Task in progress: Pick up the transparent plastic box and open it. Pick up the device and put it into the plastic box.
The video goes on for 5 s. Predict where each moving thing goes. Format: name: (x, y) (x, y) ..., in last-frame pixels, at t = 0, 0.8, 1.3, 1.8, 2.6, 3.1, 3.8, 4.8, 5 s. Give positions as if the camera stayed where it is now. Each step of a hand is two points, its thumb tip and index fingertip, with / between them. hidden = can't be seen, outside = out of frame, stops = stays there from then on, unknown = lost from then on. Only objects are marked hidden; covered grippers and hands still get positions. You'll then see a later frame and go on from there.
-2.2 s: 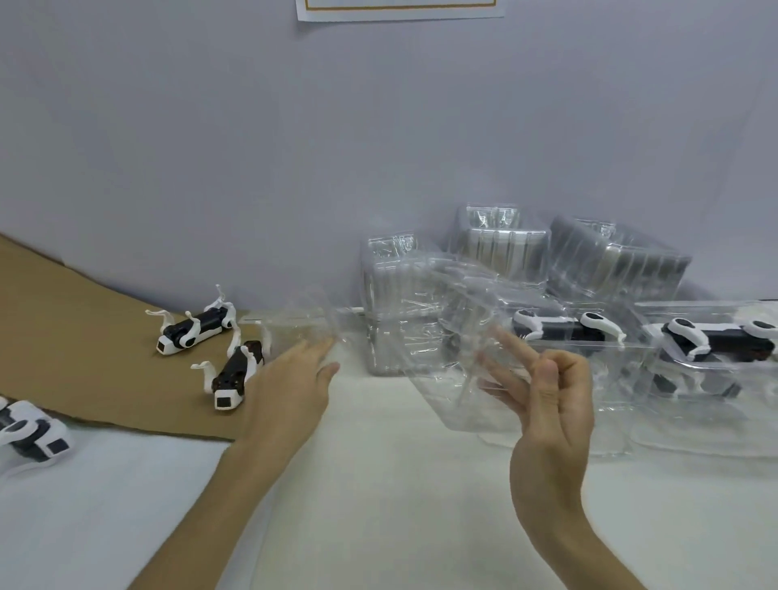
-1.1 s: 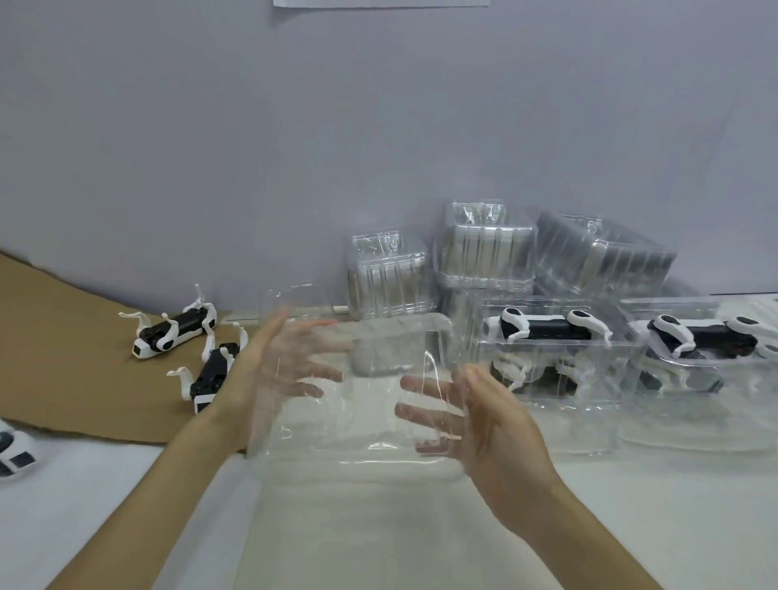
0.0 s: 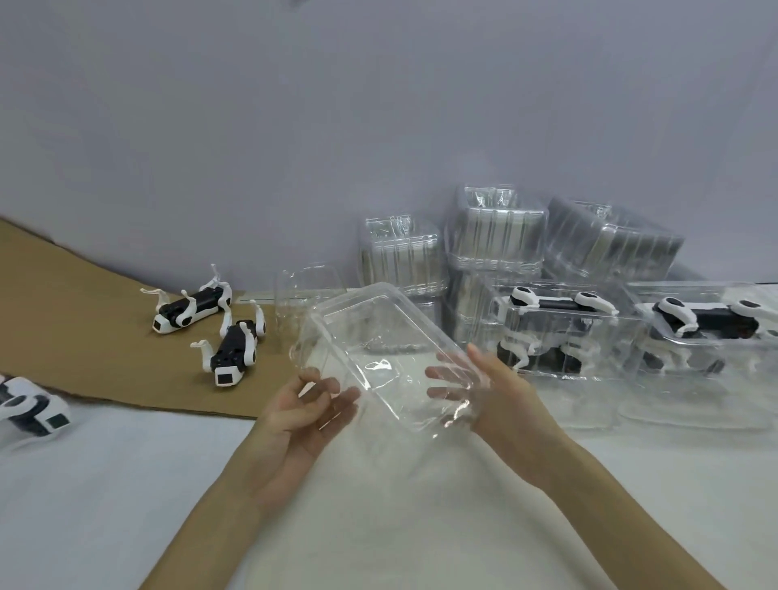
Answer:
clear plastic tray: (389, 361) (435, 508) (433, 508) (433, 508) (433, 508) (433, 508) (439, 504) (443, 486) (426, 465)
black and white robot dog: (233, 349) (233, 349) (233, 349) (263, 370) (409, 369) (502, 348) (433, 434) (440, 451) (424, 434)
left hand: (331, 399)/(324, 379) (384, 418)/(392, 411) (277, 372)/(267, 331) (280, 368)/(291, 361) (387, 363)/(393, 337) (351, 364)/(365, 348) (376, 408)/(391, 407) (377, 418)/(379, 435) (355, 403)/(368, 425)
right hand: (455, 351)/(430, 355) (458, 417)/(450, 418) (518, 358)/(491, 374) (525, 358)/(499, 377) (445, 416)/(479, 321) (500, 377)/(500, 326) (435, 452)/(428, 411) (469, 388)/(454, 384) (503, 366)/(487, 373)

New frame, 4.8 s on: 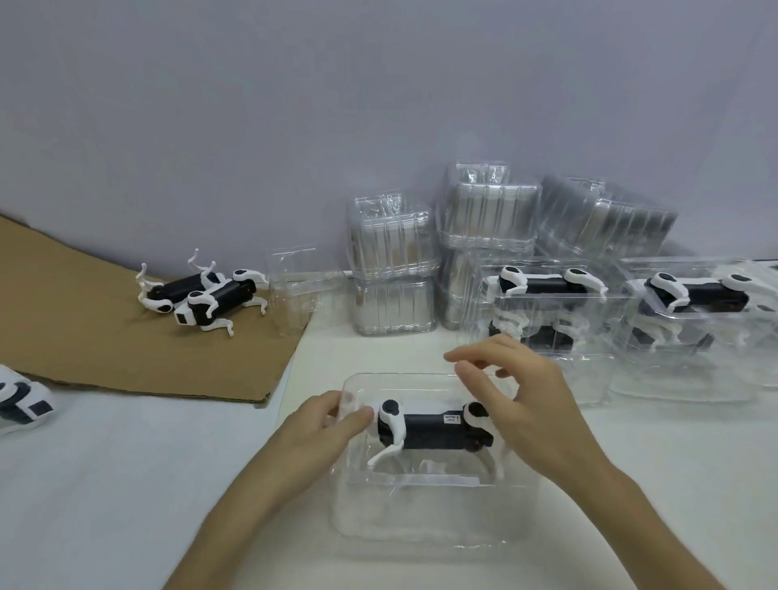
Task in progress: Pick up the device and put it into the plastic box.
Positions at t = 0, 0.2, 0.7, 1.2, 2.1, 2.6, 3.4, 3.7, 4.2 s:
clear plastic tray: (434, 462) (416, 441) (389, 372) (401, 380) (388, 399) (403, 407) (482, 454) (595, 478) (668, 463)
black and white robot dog: (432, 428) (416, 412) (391, 367) (397, 371) (390, 385) (397, 393) (481, 433) (608, 451) (667, 437)
left hand: (368, 398)/(370, 415) (346, 383)/(359, 405) (320, 352)/(321, 312) (366, 386)/(331, 321) (359, 403)/(324, 323) (337, 371)/(333, 349) (336, 368)/(367, 383) (345, 382)/(376, 399) (343, 387)/(372, 403)
right hand: (460, 366)/(445, 362) (495, 343)/(478, 351) (468, 365)/(461, 330) (453, 382)/(462, 332) (440, 393)/(443, 370) (446, 391)/(450, 376) (360, 510)/(360, 401) (473, 508)/(457, 409) (551, 468)/(536, 394)

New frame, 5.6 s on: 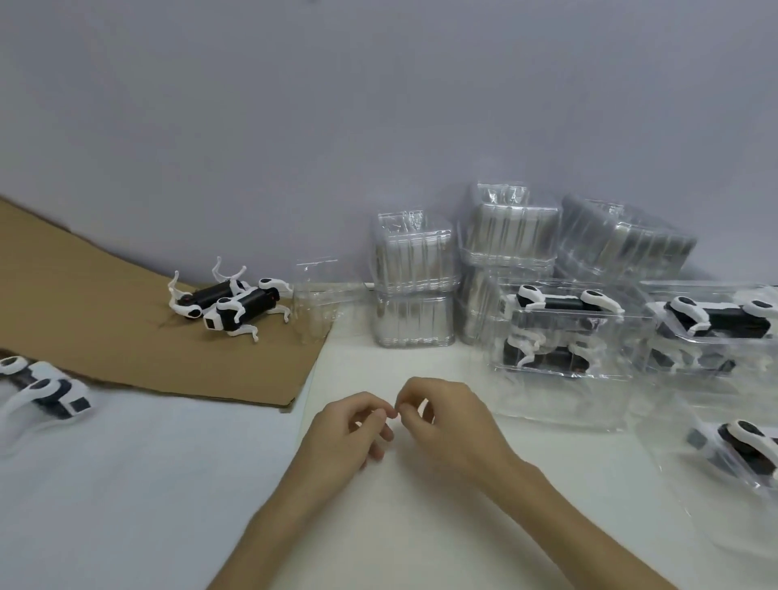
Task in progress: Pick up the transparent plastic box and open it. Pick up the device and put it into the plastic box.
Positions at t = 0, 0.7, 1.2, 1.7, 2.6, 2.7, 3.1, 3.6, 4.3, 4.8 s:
clear plastic tray: (331, 298) (331, 298) (313, 274) (389, 330) (413, 363) (406, 371) (387, 398) (396, 459) stops
black and white robot dog: (247, 307) (247, 307) (247, 307) (247, 307) (247, 307) (247, 307) (247, 307) (247, 307) (267, 315) (407, 359)
left hand: (377, 411)/(396, 421) (341, 325)/(337, 293) (298, 302)/(296, 284) (302, 386)/(333, 367) (304, 337)/(355, 339) (353, 361)/(360, 345) (327, 341)/(334, 372) (298, 337)/(295, 347) (253, 305)/(258, 326) (364, 306)/(381, 332)
right hand: (404, 407)/(398, 415) (395, 403)/(385, 402) (398, 396)/(387, 396) (472, 307)/(453, 304) (469, 407)/(472, 342) (464, 419)/(469, 355) (459, 389)/(460, 392) (474, 384)/(475, 400) (487, 378)/(485, 388) (452, 409)/(461, 334)

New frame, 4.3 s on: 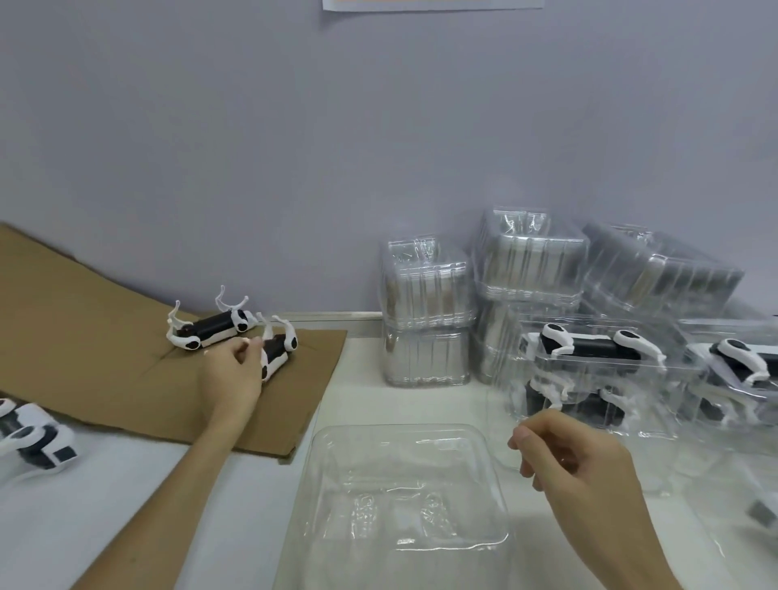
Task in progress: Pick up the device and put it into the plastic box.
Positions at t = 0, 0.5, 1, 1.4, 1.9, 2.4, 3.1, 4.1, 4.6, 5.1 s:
clear plastic tray: (407, 511) (407, 511) (407, 511) (407, 511) (407, 511) (407, 511) (407, 511) (407, 511) (477, 565) (472, 548)
black and white robot dog: (270, 353) (438, 435) (465, 522) (535, 467) (518, 510) (507, 508) (517, 529) (567, 462) (546, 486) (500, 537)
left hand: (255, 342)/(260, 365) (372, 356)/(391, 386) (386, 415)/(398, 396) (455, 450)/(426, 385) (445, 474)/(435, 426) (427, 446)/(419, 405) (446, 485)/(424, 406) (350, 429)/(359, 393) (403, 458)/(407, 458) (394, 449)/(409, 438)
right hand: (513, 438)/(512, 454) (473, 476)/(484, 392) (469, 492)/(465, 423) (491, 481)/(493, 407) (506, 467)/(489, 415) (505, 457)/(484, 425) (496, 467)/(488, 424) (510, 443)/(525, 395) (502, 457)/(498, 420) (482, 502)/(462, 459)

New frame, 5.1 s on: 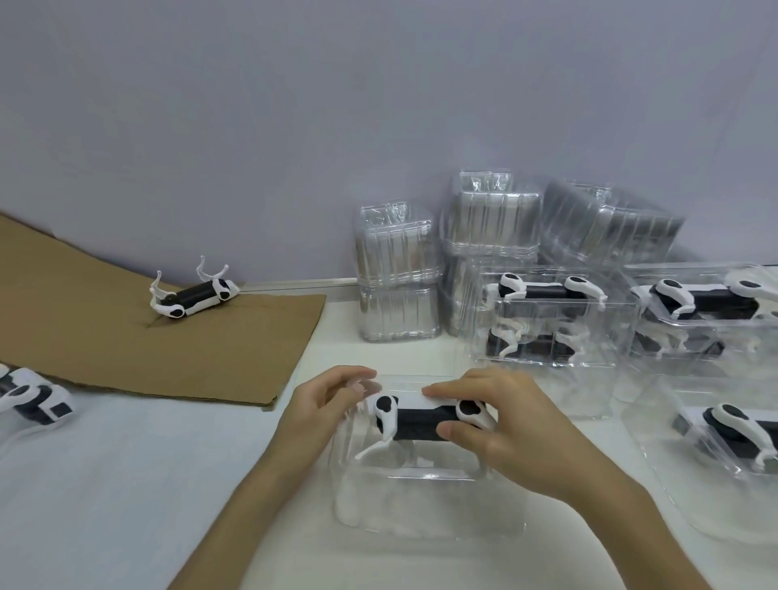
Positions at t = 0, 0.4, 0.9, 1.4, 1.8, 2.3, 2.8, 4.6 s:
clear plastic tray: (428, 460) (436, 464) (400, 398) (405, 389) (403, 408) (438, 430) (467, 447) (730, 361)
black and white robot dog: (425, 420) (432, 423) (398, 383) (406, 376) (404, 395) (435, 415) (466, 420) (744, 356)
left hand: (363, 386)/(376, 377) (376, 402)/(384, 410) (338, 365)/(351, 347) (340, 357)/(342, 325) (360, 379)/(353, 352) (367, 385)/(371, 393) (395, 413)/(394, 383) unknown
right hand: (436, 422)/(420, 388) (440, 423)/(427, 397) (477, 359)/(470, 331) (450, 387)/(464, 322) (447, 392)/(456, 359) (479, 381)/(485, 393) (513, 357)/(516, 353) unknown

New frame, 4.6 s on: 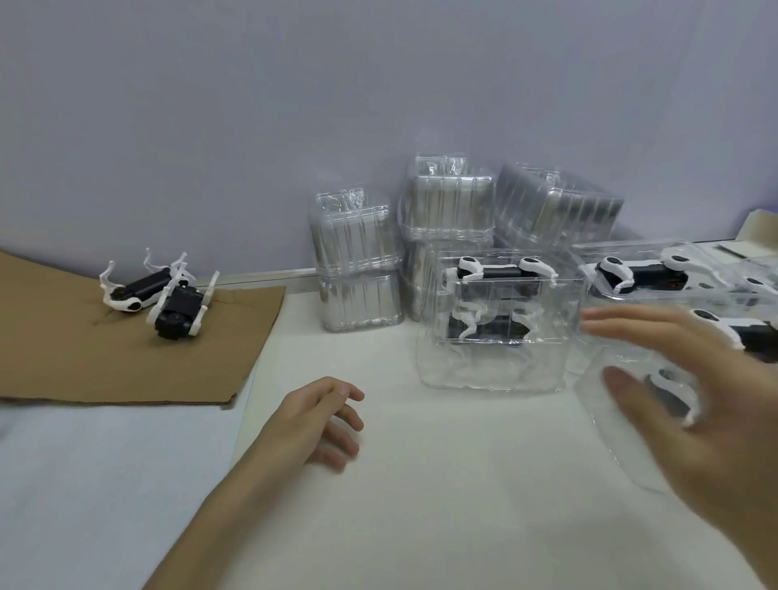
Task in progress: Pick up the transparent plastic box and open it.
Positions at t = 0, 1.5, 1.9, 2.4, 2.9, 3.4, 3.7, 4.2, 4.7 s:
stack of clear ribbed plastic trays: (355, 231) (350, 224) (305, 246) (295, 358) (303, 105) (446, 130) (443, 120) stops
stack of clear ribbed plastic trays: (361, 300) (361, 300) (361, 300) (361, 300) (361, 300) (361, 300) (361, 300) (326, 307) (315, 344)

